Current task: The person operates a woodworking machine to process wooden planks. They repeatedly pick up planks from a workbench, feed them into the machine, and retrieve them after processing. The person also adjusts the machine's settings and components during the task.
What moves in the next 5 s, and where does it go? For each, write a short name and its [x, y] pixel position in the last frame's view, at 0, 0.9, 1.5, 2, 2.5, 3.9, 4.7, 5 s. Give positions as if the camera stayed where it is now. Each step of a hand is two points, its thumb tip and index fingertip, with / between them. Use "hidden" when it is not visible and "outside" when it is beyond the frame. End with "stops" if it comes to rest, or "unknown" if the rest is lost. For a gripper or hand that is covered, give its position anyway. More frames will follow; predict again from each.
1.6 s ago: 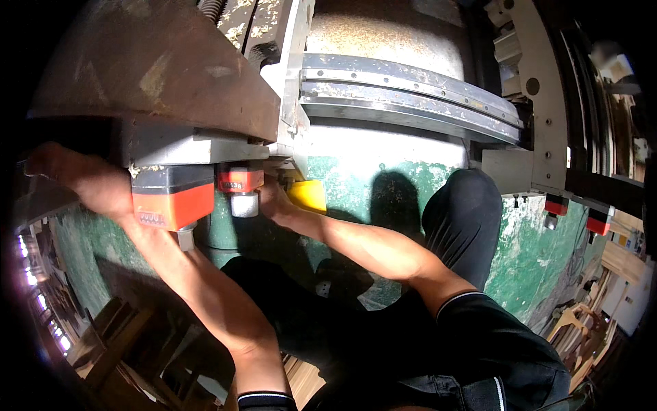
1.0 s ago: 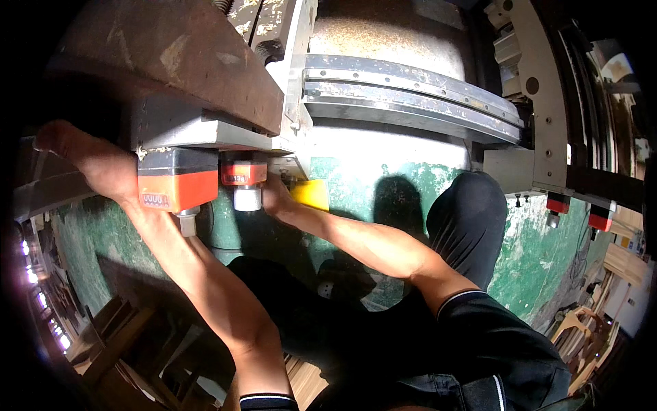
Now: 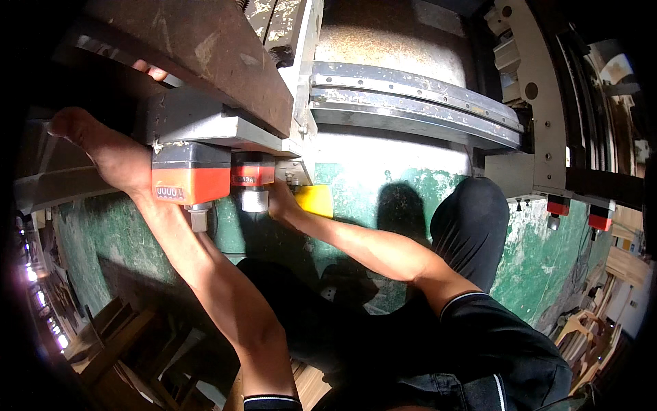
left hand: [65, 131]/[65, 108] [132, 129]/[130, 117] [254, 259]/[263, 256] [246, 201]/[247, 188] [242, 200]/[261, 196] [243, 209]/[262, 207] [313, 243]/[303, 235] [425, 326]/[415, 318]
right hand: [253, 186]/[248, 189] [279, 240]/[282, 238] [538, 320]/[532, 310] outside [535, 394]/[531, 394] unknown

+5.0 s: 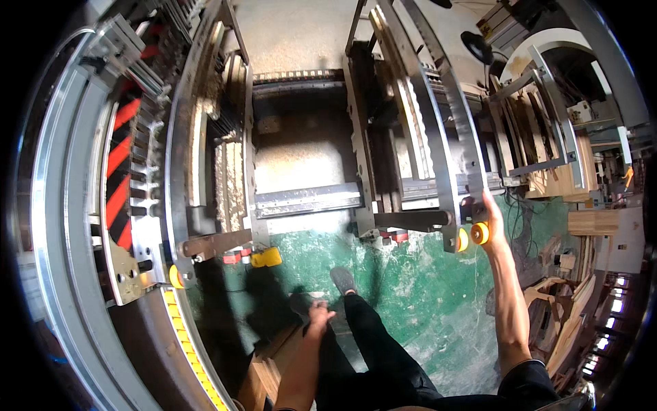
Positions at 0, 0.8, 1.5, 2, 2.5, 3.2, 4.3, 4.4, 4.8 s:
left hand: [326, 301]/[324, 300] [280, 334]/[278, 333] [352, 359]/[341, 362] [394, 357]/[384, 364] [463, 359]/[461, 353] [482, 264]/[478, 256] [527, 302]/[528, 301] [535, 315]/[534, 315] [559, 334]/[556, 329]
right hand: [487, 191]/[473, 192] [433, 188]/[423, 199] [390, 204]/[388, 202] [366, 188]/[366, 184] [315, 188]/[322, 180] [309, 367]/[307, 353] [441, 395]/[438, 393] [467, 400]/[466, 399] [552, 366]/[548, 366]

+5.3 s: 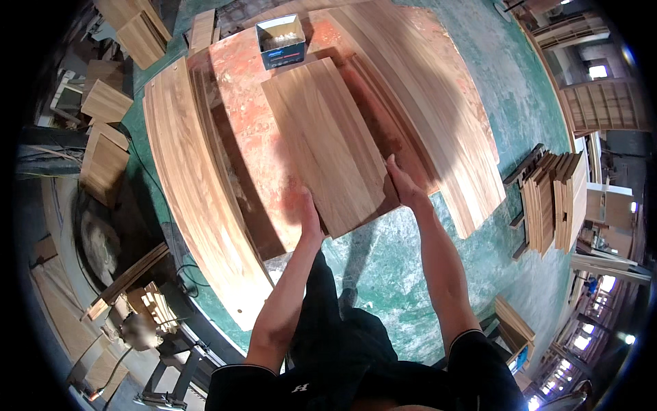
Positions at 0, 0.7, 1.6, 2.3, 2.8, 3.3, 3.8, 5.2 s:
wooden plank: [328, 144] [339, 206] [332, 238] [417, 382] outside outside outside outside
left hand: [302, 187]/[313, 189] [314, 253]/[323, 244] [369, 235]/[368, 237] [414, 368]/[406, 366] [429, 400]/[422, 399] [444, 403]/[437, 403] outside outside
right hand: [389, 158]/[384, 165] [385, 230]/[374, 231] [376, 270]/[368, 259] [413, 409]/[409, 400] outside outside outside outside

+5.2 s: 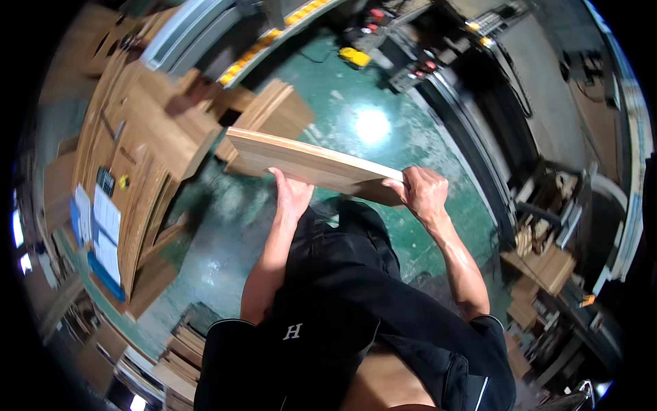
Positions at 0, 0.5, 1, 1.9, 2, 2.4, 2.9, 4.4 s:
wooden plank: [316, 166] [442, 101] [480, 44] [486, 6] [486, 0] outside outside outside
left hand: [269, 171]/[297, 158] [399, 82]/[403, 87] [458, 19]/[460, 22] outside outside outside outside outside
right hand: [389, 183]/[412, 184] [494, 138]/[494, 152] [515, 95]/[513, 106] [512, 45]/[511, 51] [514, 39]/[513, 47] [512, 27]/[514, 37] [505, 25]/[507, 35] unknown

